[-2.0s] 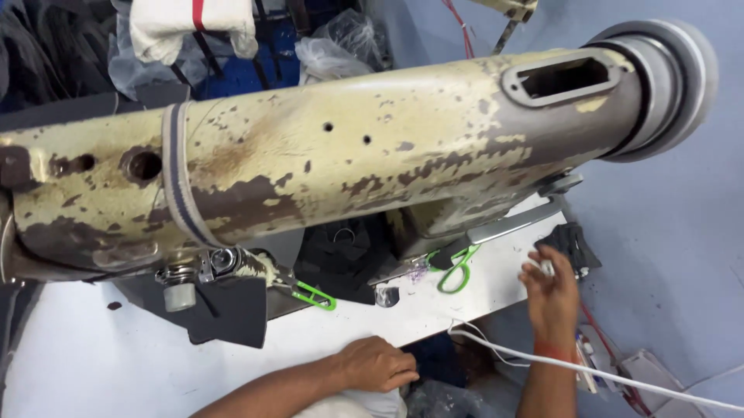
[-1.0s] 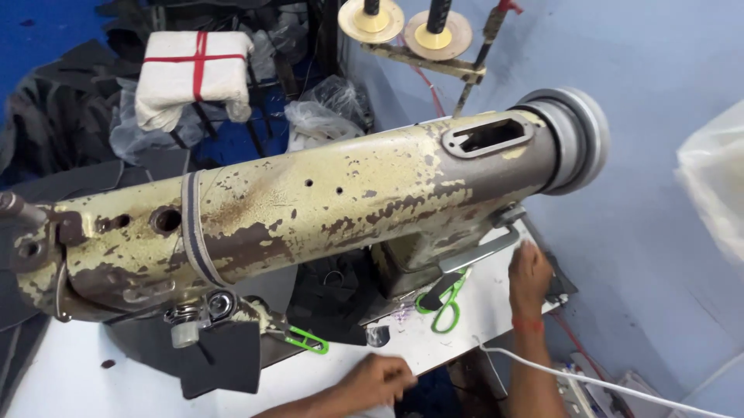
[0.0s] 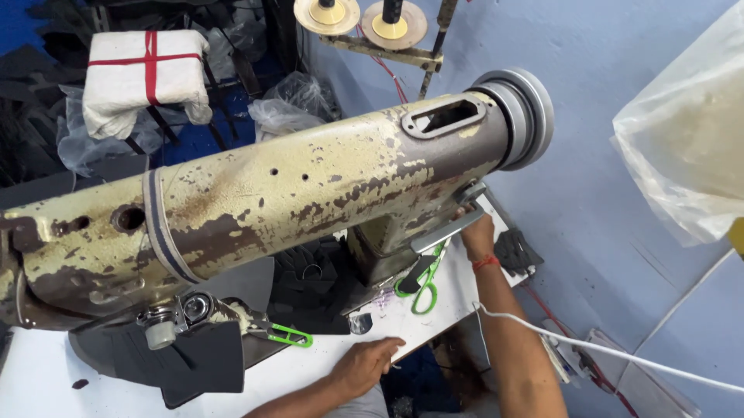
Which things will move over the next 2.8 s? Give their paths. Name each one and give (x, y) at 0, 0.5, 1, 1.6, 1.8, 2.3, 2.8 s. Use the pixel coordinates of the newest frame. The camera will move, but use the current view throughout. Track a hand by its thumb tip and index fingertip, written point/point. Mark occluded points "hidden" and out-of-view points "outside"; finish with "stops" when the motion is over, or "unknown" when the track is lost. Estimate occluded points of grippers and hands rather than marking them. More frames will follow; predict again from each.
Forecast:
left hand: (392, 351)/(402, 344) (386, 349)/(399, 332) (384, 360)/(407, 344) (397, 388)/(399, 390) (394, 383)/(403, 383) (397, 388)/(387, 389) (392, 381)/(400, 381)
right hand: (461, 213)/(459, 214) (432, 230)/(437, 212) (446, 242)/(447, 236) (459, 208)/(459, 198) (463, 215)/(460, 204) (468, 220)/(466, 210) (470, 222)/(468, 214)

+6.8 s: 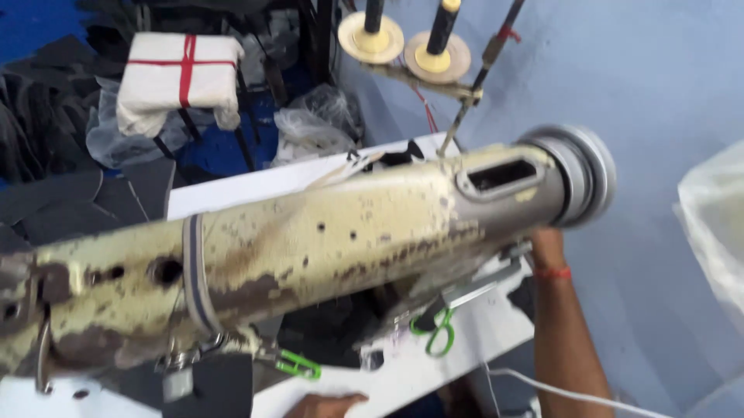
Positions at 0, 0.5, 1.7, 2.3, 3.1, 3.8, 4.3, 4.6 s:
green-handled scissors: (438, 330) (442, 317) (447, 365) (463, 316) (469, 312) (456, 316) stops
left hand: (347, 405)/(364, 394) outside (490, 380)/(519, 377) (406, 395)/(436, 389) outside outside/(255, 413) outside/(233, 411) outside/(162, 412)
right hand: (507, 205)/(504, 202) (417, 329)/(437, 359) (445, 356)/(441, 365) (444, 331)/(463, 343) (448, 328)/(472, 338) outside outside outside/(258, 413)

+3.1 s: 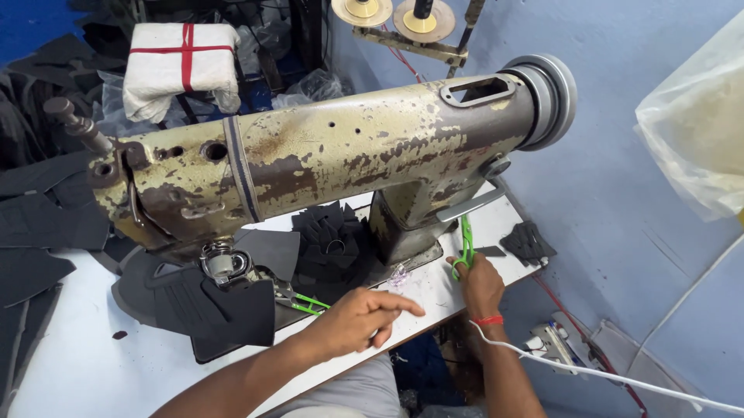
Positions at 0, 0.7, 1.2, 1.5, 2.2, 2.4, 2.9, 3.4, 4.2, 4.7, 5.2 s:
metal bobbin with black thread: hidden (274, 339) (278, 328) (294, 325) (247, 337) (270, 316) (223, 319) (206, 261) stops
left hand: (398, 312)/(420, 313) (272, 325)/(289, 316) (256, 310)/(275, 299) (199, 309)/(218, 295) (163, 351)/(187, 315) (118, 372)/(136, 371) (225, 337)/(240, 314) (233, 343)/(250, 335) (233, 316)/(251, 307) (237, 352)/(260, 336) (241, 351)/(260, 344)
right hand: (448, 261)/(470, 270) (481, 378)/(479, 375) (287, 329)/(289, 316) (296, 325)/(295, 303) (252, 341)/(235, 337) (276, 320)/(259, 299) (228, 319)/(217, 317) (206, 259)/(221, 257) (256, 366)/(252, 369) (226, 293)/(241, 305) (261, 279)/(264, 290)

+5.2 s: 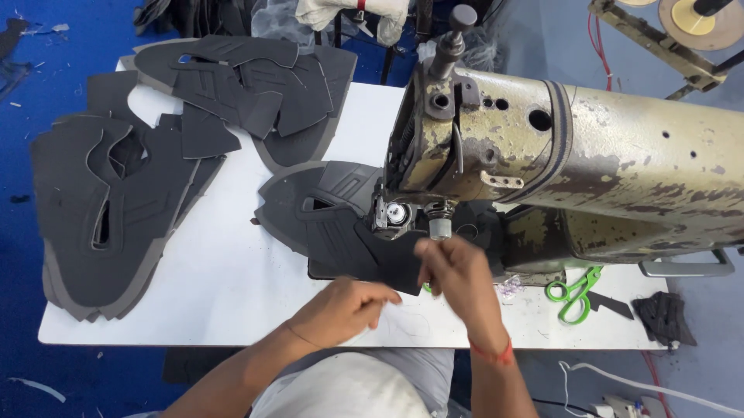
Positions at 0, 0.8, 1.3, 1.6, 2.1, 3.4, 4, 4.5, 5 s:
green thread snips: (427, 287) (427, 287) (427, 287) (427, 287) (427, 287) (427, 287) (463, 289) (387, 270) (367, 253)
shiny metal bobbin cover: (486, 298) (486, 298) (482, 293) (483, 291) (478, 266) (391, 211) stops
left hand: (382, 302)/(398, 303) (280, 294)/(291, 294) (222, 283)/(230, 283) (220, 281)/(228, 281) (221, 281)/(229, 282) (216, 283)/(224, 281) (182, 359)/(193, 367) (157, 405)/(183, 394) outside
right hand: (425, 244)/(420, 255) (404, 207)/(405, 203) (480, 295)/(487, 287) (488, 294)/(489, 289) (494, 260)/(486, 252) (417, 249)/(415, 237) (458, 285)/(454, 272) (367, 276)/(388, 259) (363, 264)/(359, 289)

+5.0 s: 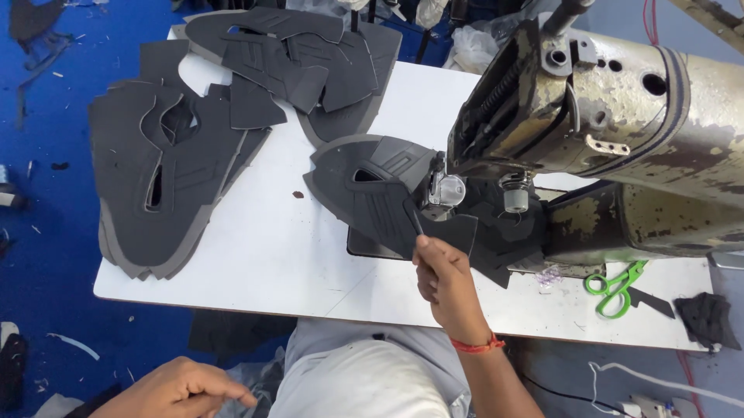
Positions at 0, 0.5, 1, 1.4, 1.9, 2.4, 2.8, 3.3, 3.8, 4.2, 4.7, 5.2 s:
green thread snips: (418, 232) (408, 272) (427, 275) (442, 269) stops
black shoe upper with grey edge: (384, 197) (384, 197) (384, 197) (384, 197) (384, 197) (384, 197) (402, 199) (357, 216) (371, 223) (376, 218) (380, 215) (380, 203)
left hand: (223, 402)/(245, 401) (212, 399)/(229, 404) (263, 407)/(272, 401) (430, 392)/(449, 386) (463, 340)/(463, 330) (403, 256)/(397, 245) (402, 195)/(395, 160) (390, 211)/(385, 213) (393, 188)/(400, 187) (395, 180)/(404, 183) (400, 180)/(405, 174) (400, 164)/(408, 153)
right hand: (423, 239)/(416, 264) (409, 280)/(413, 296) (414, 287)/(428, 267) (489, 405)/(474, 396) unknown

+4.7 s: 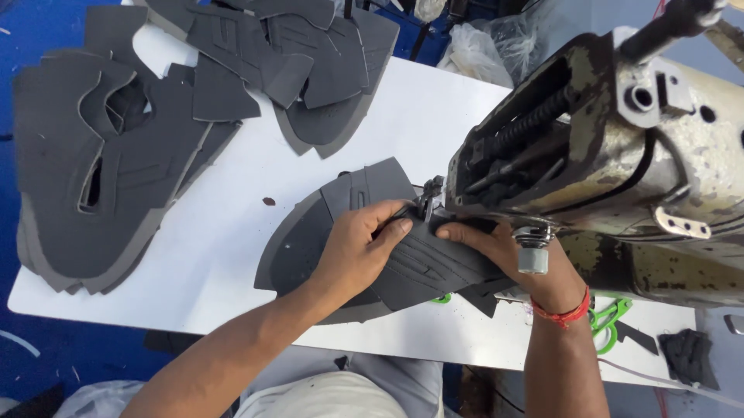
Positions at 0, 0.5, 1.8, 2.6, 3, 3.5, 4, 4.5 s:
black shoe upper with grey edge: (378, 250) (379, 235) (394, 182) (387, 148) (349, 124) (367, 158) stops
black shoe upper with grey edge: (96, 168) (96, 168) (96, 168) (96, 168) (96, 168) (96, 168) (93, 173) (42, 141)
small black fabric strip: hidden hidden hidden hidden hidden (481, 270) (476, 289) (478, 302)
left hand: (409, 224)/(414, 214) (410, 202)/(419, 187) (397, 235)/(408, 202) (403, 176)/(411, 142) (392, 179)/(377, 138) (252, 210)/(254, 189) (142, 177)/(117, 149) (41, 135)/outside
right hand: (442, 235)/(451, 217) (443, 239)/(455, 216) (443, 268)/(453, 242) (487, 226)/(468, 202) (532, 250)/(522, 250) (466, 270)/(489, 260) (473, 285)/(484, 281) (486, 306)/(493, 289)

